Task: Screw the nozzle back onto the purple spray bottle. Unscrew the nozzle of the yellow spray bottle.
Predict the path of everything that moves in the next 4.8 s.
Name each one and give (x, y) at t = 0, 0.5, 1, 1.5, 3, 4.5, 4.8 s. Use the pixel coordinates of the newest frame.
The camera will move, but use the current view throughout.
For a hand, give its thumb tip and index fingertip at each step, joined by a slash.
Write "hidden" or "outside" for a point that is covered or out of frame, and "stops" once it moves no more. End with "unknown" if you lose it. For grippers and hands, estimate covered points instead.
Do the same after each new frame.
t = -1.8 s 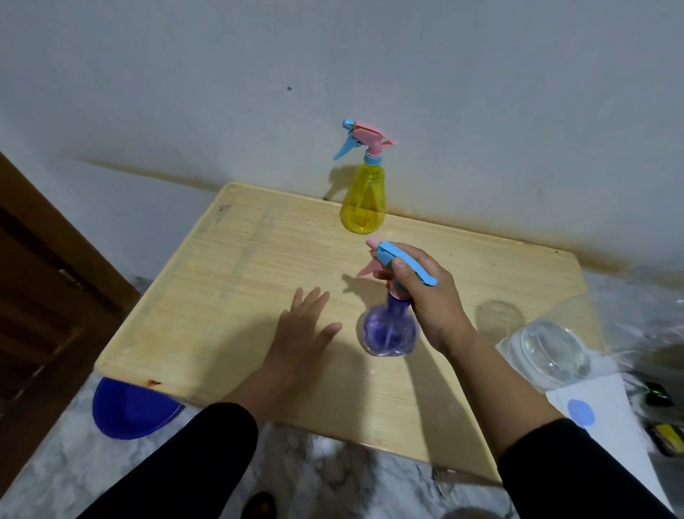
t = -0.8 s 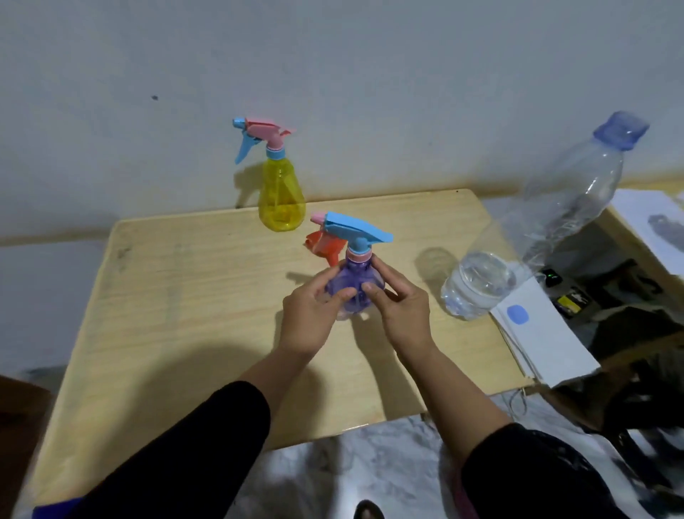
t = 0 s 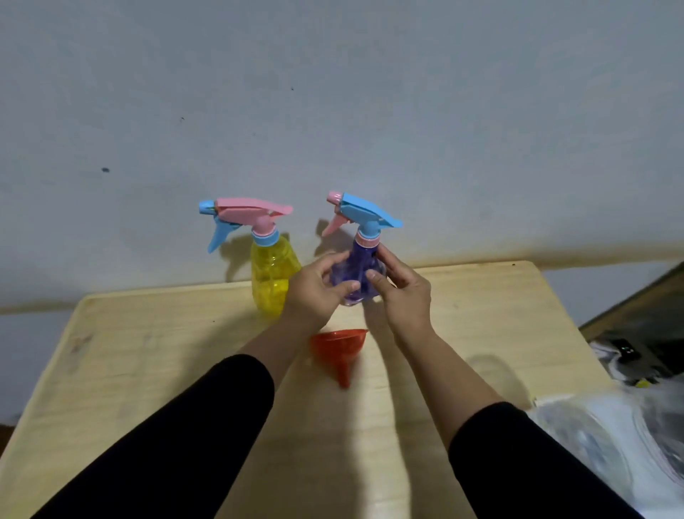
yellow spray bottle: (275, 277) (275, 277) (275, 277) (271, 276) outside outside (362, 518)
pink spray nozzle with blue trigger: (246, 213) (246, 213) (246, 213) (245, 215) outside hidden hidden
left hand: (354, 290)/(347, 255) (362, 293)/(349, 264) (306, 299)/(296, 284) (273, 284)/(246, 255) outside/(340, 471) outside/(342, 468) outside/(344, 468)
right hand: (371, 278)/(377, 246) (370, 284)/(379, 254) (349, 291)/(345, 271) (274, 275)/(282, 239) outside/(356, 483) outside/(320, 465) outside/(322, 475)

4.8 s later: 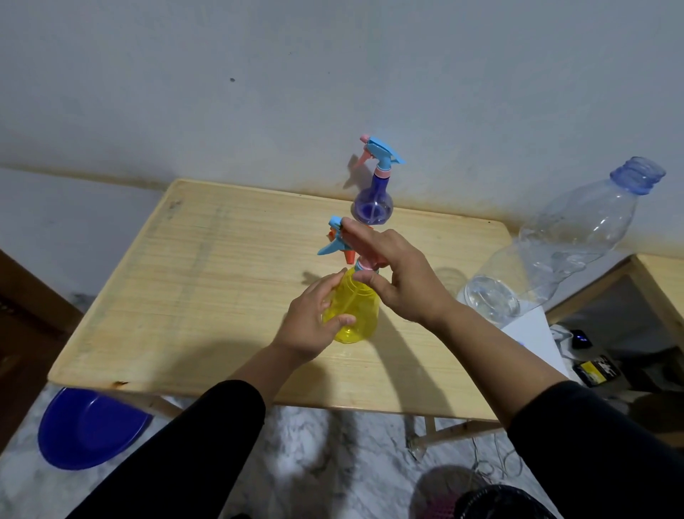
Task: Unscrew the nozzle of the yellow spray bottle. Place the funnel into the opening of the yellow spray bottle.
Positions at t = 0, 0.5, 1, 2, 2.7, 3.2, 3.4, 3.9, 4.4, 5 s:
pink spray nozzle with blue trigger: (355, 241) (361, 242) (470, 102) (412, 227) (430, 262) stops
red funnel: (348, 254) (348, 254) (348, 254) (348, 254) (350, 230) (385, 216) (377, 229) (372, 248) stops
clear plastic water bottle: (556, 245) (556, 245) (556, 245) (556, 245) (556, 245) (556, 245) (556, 245) (556, 245) (556, 245) (522, 251)
right hand: (355, 275)/(348, 219) (357, 278)/(349, 219) (409, 174)/(422, 83) (391, 251)/(406, 233) (363, 223)/(362, 213) (411, 224)/(415, 202) (398, 239)/(397, 222) (385, 275)/(387, 256) (523, 258)/(650, 244) (492, 232)/(606, 190)

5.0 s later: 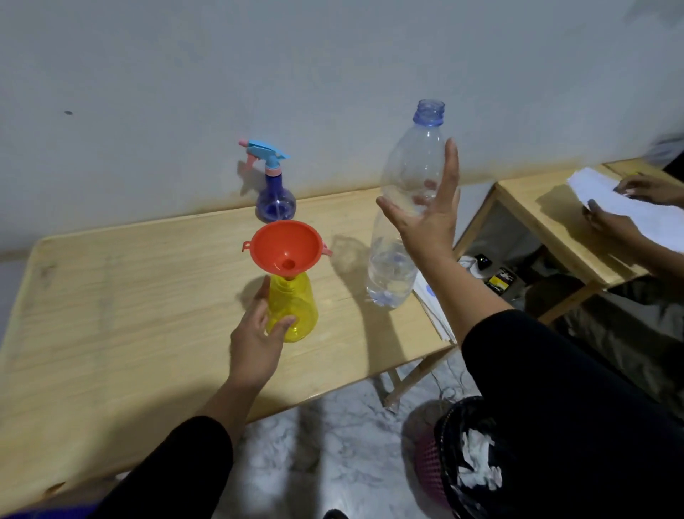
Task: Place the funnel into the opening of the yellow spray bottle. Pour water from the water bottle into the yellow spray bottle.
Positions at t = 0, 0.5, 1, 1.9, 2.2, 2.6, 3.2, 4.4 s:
clear plastic water bottle: (406, 209) (397, 315) (423, 343) (432, 332) (432, 326) (433, 321) (435, 316) (429, 315)
right hand: (379, 200)/(448, 142) (353, 304)/(376, 183) (369, 338)/(339, 225) (381, 331)/(337, 229) (384, 328)/(337, 228) (383, 327)/(332, 226) (389, 326)/(330, 224) (374, 310)/(343, 199)

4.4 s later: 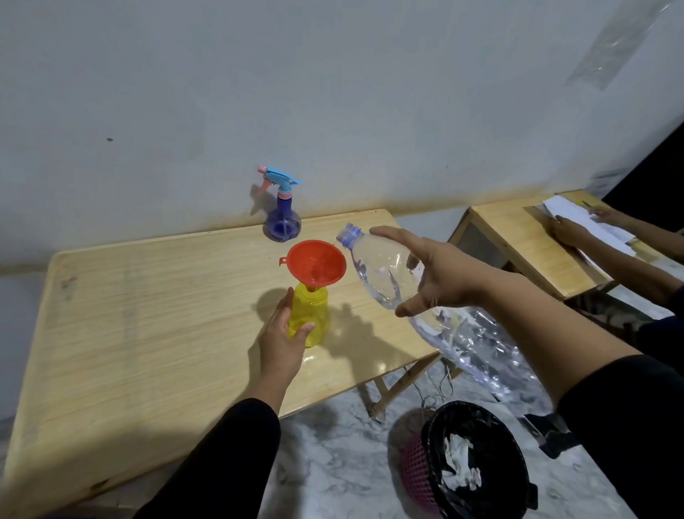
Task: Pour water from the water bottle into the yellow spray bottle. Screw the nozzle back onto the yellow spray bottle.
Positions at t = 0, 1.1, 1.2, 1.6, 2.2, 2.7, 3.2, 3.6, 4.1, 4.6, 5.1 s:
pink spray nozzle with blue trigger: hidden (317, 262) (317, 262) (317, 262) (317, 262) (317, 262) (317, 262) (317, 262) (312, 259) (307, 191) (365, 123)
red funnel: (315, 264) (315, 264) (315, 264) (315, 264) (315, 254) (313, 255) (291, 214) (260, 266) stops
clear plastic water bottle: (438, 317) (400, 228) (404, 222) stops
right hand: (397, 313)/(372, 225) (383, 229)/(442, 179) (396, 226)/(451, 187) (323, 301)/(327, 259) (327, 270)/(326, 259) (326, 266)/(323, 254) (310, 206)/(306, 201) (268, 252)/(265, 253) (308, 262)/(317, 247) (303, 202)/(323, 180) (352, 156)/(385, 110)

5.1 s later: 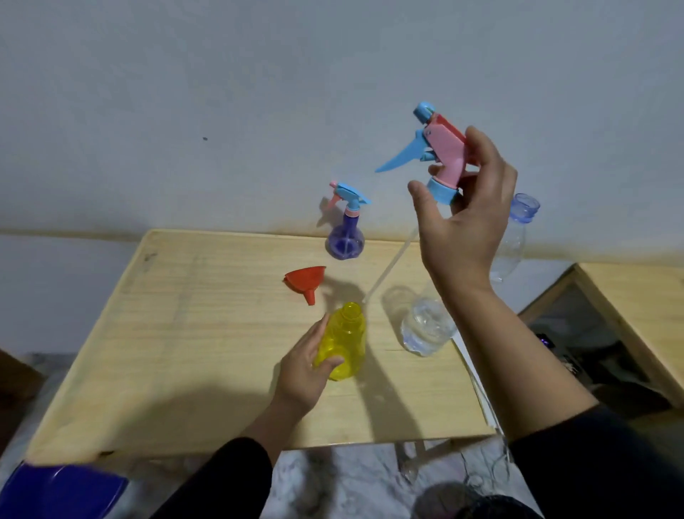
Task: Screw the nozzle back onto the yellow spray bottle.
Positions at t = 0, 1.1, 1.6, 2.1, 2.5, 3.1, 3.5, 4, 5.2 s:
pink spray nozzle with blue trigger: (442, 147) (384, 218) (348, 284) (342, 280) (342, 278) (342, 281) (345, 276) (337, 281) (344, 284)
right hand: (416, 182)/(468, 133) (360, 248)/(396, 208) (340, 305)/(355, 258) (351, 310)/(340, 266) (342, 312)/(338, 260) (334, 314)/(335, 267) (338, 312)/(336, 259) (349, 313)/(327, 259) (333, 318)/(329, 255)

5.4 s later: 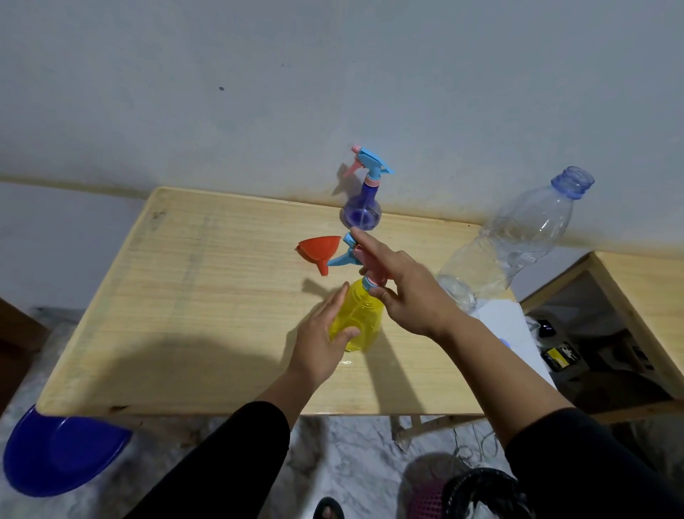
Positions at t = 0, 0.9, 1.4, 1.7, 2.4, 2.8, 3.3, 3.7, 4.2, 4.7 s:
yellow spray bottle: (358, 316) (357, 315) (357, 316) (357, 315) (383, 305) (367, 357) (352, 372) (359, 372) (367, 363) (357, 323)
pink spray nozzle with blue trigger: (366, 256) (362, 257) (364, 257) (366, 257) (371, 203) (333, 262) (330, 279) (332, 280) (341, 271) (358, 251)
left hand: (357, 329)/(343, 281) (357, 330)/(344, 280) (357, 330)/(344, 281) (359, 328)/(344, 280) (358, 303)/(342, 266) (248, 341)/(205, 320) (247, 342)/(205, 321) (247, 342)/(205, 322) (246, 341)/(205, 321) (333, 316)/(320, 294)
right hand: (368, 286)/(354, 227) (349, 293)/(352, 226) (365, 287)/(355, 223) (362, 286)/(364, 219) (357, 212)/(365, 159) (327, 270)/(316, 240) (324, 282)/(314, 269) (326, 283)/(315, 280) (333, 277)/(325, 259) (346, 264)/(347, 227)

